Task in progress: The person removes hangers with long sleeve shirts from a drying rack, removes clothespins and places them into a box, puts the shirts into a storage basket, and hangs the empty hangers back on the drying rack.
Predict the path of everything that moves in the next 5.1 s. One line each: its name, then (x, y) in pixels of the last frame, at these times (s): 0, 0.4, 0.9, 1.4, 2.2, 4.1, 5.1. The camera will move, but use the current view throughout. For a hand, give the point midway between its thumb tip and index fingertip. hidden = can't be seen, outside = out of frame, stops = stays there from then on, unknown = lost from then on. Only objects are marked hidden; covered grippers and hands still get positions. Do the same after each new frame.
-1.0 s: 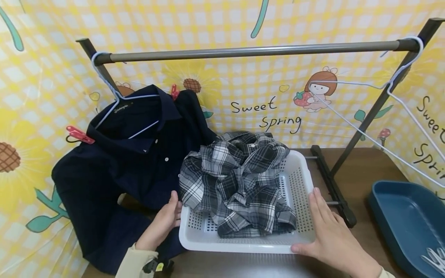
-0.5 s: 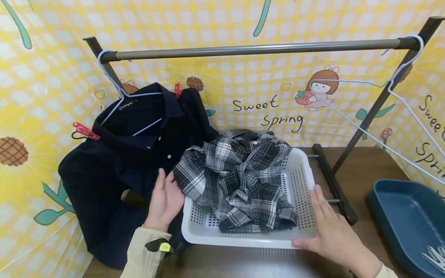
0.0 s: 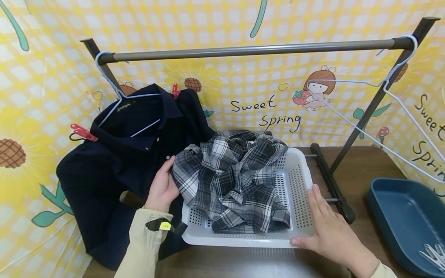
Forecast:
gray plaid shirt: (232, 181) (233, 180) (225, 152) (248, 169) (254, 180) (247, 183) (252, 171)
left hand: (170, 154) (194, 159) (267, 167) (275, 206) (248, 159) (227, 130) (234, 125)

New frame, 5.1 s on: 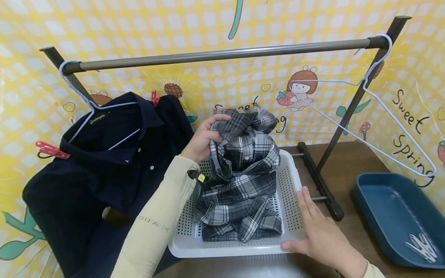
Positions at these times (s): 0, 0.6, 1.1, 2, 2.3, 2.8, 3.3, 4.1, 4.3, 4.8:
gray plaid shirt: (240, 176) (243, 191) (244, 192) (235, 195) (248, 200) (245, 201) (245, 203) (234, 191) (234, 191) (246, 204)
left hand: (218, 130) (201, 188) (228, 160) (251, 217) (244, 210) (221, 195) (223, 194) (264, 214) (268, 212) (230, 205)

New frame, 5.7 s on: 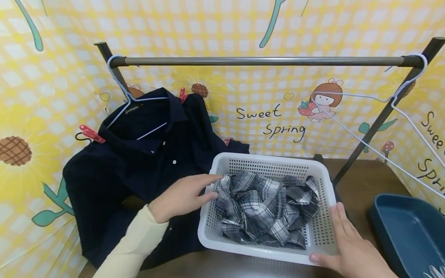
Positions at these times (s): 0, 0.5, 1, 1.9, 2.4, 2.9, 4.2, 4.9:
navy long sleeve shirt: (146, 168) (146, 168) (152, 158) (152, 160) (154, 161) (151, 161) (157, 160) (167, 154)
light blue wire hanger: (130, 101) (130, 101) (134, 95) (134, 95) (135, 94) (135, 93) (146, 94) (160, 84)
red clothespin: (183, 95) (183, 95) (183, 95) (183, 95) (183, 95) (183, 95) (183, 95) (212, 94)
red clothespin: (92, 134) (92, 134) (92, 134) (92, 134) (92, 134) (92, 134) (92, 134) (108, 94)
right hand: (312, 227) (315, 229) (314, 232) (315, 232) stops

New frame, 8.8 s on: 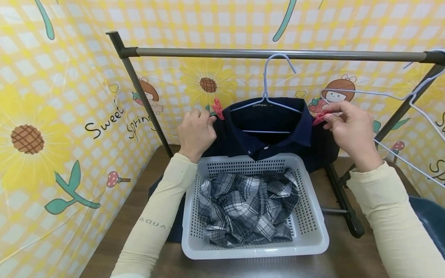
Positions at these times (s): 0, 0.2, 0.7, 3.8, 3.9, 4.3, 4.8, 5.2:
red clothespin: (321, 118) (325, 117) (337, 127) (418, 254) stops
right hand: (316, 111) (322, 111) (331, 124) unknown

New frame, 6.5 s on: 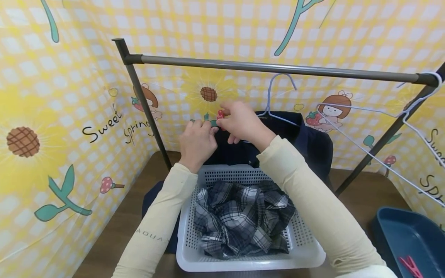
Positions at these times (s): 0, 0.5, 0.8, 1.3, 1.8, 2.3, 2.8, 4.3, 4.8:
navy long sleeve shirt: (250, 154) (249, 155) (249, 155) (256, 155) (257, 155) (260, 155) stops
red clothespin: (221, 115) (223, 119) (224, 116) (236, 108) (262, 124) (304, 146) (335, 169) (413, 225) hidden
right hand: (210, 116) (214, 120) (215, 114) (224, 109) (251, 125) (290, 145) (324, 167) (410, 224) unknown

